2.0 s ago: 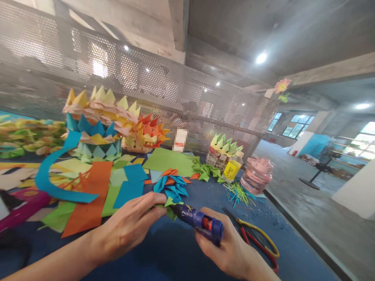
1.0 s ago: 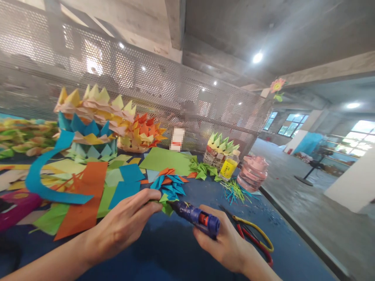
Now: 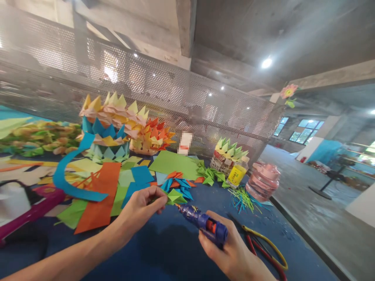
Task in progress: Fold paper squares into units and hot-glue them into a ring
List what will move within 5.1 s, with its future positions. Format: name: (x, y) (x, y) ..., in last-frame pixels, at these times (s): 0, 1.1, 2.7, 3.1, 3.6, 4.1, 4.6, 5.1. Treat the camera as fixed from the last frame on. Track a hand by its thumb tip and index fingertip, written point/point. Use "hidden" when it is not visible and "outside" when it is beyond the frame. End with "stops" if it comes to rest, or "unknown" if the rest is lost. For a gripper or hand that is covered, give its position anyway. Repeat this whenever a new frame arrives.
blue hot glue gun: (205, 224) (203, 219) (208, 240) (201, 246) stops
strip of joined green paper units: (174, 197) (175, 203) (170, 192) (172, 197) (169, 202) (171, 205) (173, 209) (171, 209)
left hand: (170, 196)/(165, 204) (168, 204)/(166, 209) (169, 192)/(163, 196) (168, 197)/(164, 203) (170, 202)/(167, 205) (170, 203)/(167, 207) (170, 206)/(168, 215) (170, 210)/(176, 193)
right hand: (201, 236)/(201, 239) (199, 234)/(203, 241) (214, 245)/(214, 236) (218, 240)/(214, 210) (183, 204)/(180, 207) (185, 206)/(180, 211) (180, 213)/(176, 205) (177, 216)/(170, 215)

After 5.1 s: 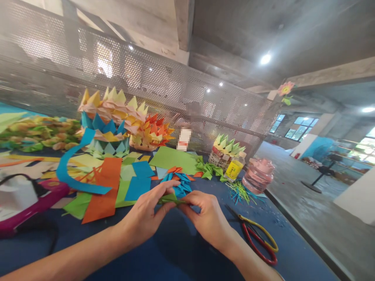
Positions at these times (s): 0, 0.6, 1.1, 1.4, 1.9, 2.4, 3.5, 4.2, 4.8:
blue hot glue gun: (204, 226) (204, 226) (204, 226) (204, 226) (204, 226) (204, 226) (204, 226) (204, 226) (213, 236)
strip of joined green paper units: (173, 200) (176, 205) (175, 209) (173, 205) (174, 202) (173, 207) (174, 200) stops
folded green paper unit: hidden hidden hidden hidden hidden hidden (209, 177) (192, 196) (195, 197)
left hand: (173, 200)/(178, 185) (175, 202)/(173, 208) (174, 207)/(171, 214) (174, 204)/(170, 209) (177, 202)/(173, 204) (176, 212)/(176, 204) (172, 200)/(176, 200) (173, 201)/(178, 201) (173, 203)/(175, 204)
right hand: (179, 206)/(173, 205) (182, 211)/(178, 213) (182, 215)/(181, 219) (175, 219)/(177, 213) (177, 227)/(181, 191) (192, 211)/(188, 209) (206, 178)/(207, 172) (198, 194)/(197, 197) (218, 247)/(216, 218)

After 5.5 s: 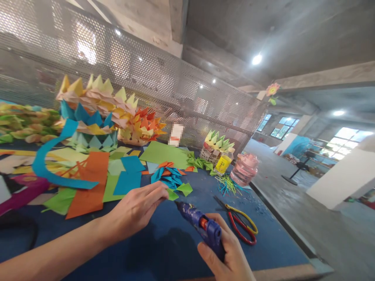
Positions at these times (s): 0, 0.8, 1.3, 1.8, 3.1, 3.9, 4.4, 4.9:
blue hot glue gun: (203, 223) (199, 220) (201, 219) (206, 220) (259, 214) stops
strip of joined green paper units: (171, 194) (171, 195) (172, 196) (171, 196) (171, 194) (168, 189) (166, 191) (160, 196)
folded green paper unit: (185, 189) (185, 189) (185, 189) (185, 189) (185, 189) (185, 188) (180, 186) (175, 194)
right hand: (199, 240)/(198, 234) (196, 239)/(194, 222) (197, 235)/(196, 233) (203, 241)/(203, 224) (260, 220)/(261, 210) (185, 196)/(186, 183) (186, 183)/(187, 186) (179, 192)/(180, 195)

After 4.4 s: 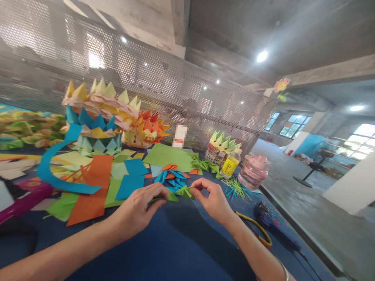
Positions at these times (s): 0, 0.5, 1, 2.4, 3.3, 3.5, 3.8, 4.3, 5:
strip of joined green paper units: (169, 197) (162, 202) (160, 202) (162, 206) (170, 210) (170, 211) (165, 209) (169, 205) (171, 210)
folded green paper unit: (184, 191) (178, 201) (176, 202) (176, 206) (175, 211) (175, 212) (174, 210) hidden hidden
left hand: (164, 197)/(165, 202) (168, 202)/(166, 205) (166, 202)/(164, 206) (163, 204)/(161, 212) (166, 205)/(162, 213) (166, 205)/(162, 213) (167, 212)/(167, 210) (164, 202)/(165, 203) (166, 207)/(170, 210)
right hand: (190, 188)/(191, 191) (183, 198)/(184, 201) (182, 199)/(182, 203) (176, 209)/(175, 215) (169, 216)/(173, 221) (169, 215)/(177, 224) (171, 212)/(178, 221) (186, 185)/(184, 186) (190, 166)/(190, 161)

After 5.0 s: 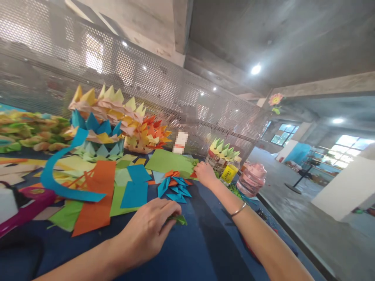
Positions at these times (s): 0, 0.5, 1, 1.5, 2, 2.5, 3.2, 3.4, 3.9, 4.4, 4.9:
blue hot glue gun: (272, 230) (272, 230) (272, 230) (272, 230) (272, 230) (272, 230) (272, 230) (272, 230) (274, 233) (283, 228) (235, 241)
strip of joined green paper units: (179, 219) (178, 218) (177, 217) (179, 218) (178, 215) (179, 217) (179, 213) (179, 215) (181, 216) (181, 218) (182, 211)
folded green paper unit: hidden hidden (210, 179) (214, 204) stops
pile of folded green paper units: (194, 164) (194, 164) (194, 164) (194, 164) (200, 172) (200, 189) stops
folded orange paper unit: (193, 176) (176, 195) stops
right hand: (192, 173)/(192, 168) (193, 179)/(191, 174) (208, 177)/(209, 172) (203, 179)/(203, 175) (193, 161)/(193, 159) (196, 177)/(195, 175) (253, 227)/(250, 235) (267, 232)/(263, 239) (282, 241)/(275, 233) (280, 232)/(278, 224) (229, 252)/(224, 239)

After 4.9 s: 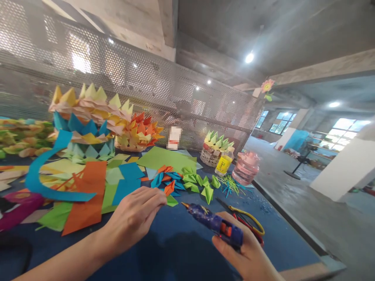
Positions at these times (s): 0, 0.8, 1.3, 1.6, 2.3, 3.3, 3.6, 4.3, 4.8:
blue hot glue gun: (216, 223) (197, 212) (199, 212) (201, 213) (221, 216) (252, 213) (271, 230) stops
folded green paper unit: (207, 194) (207, 194) (207, 194) (207, 194) (207, 194) (207, 194) (207, 194) (210, 192) (188, 188)
right hand: (217, 235)/(213, 224) (200, 225)/(199, 226) (202, 226)/(200, 225) (203, 228)/(203, 227) (220, 223)/(221, 224) (253, 215)/(252, 202) (216, 192)/(219, 184) (223, 192)/(217, 196) (201, 190)/(195, 194)

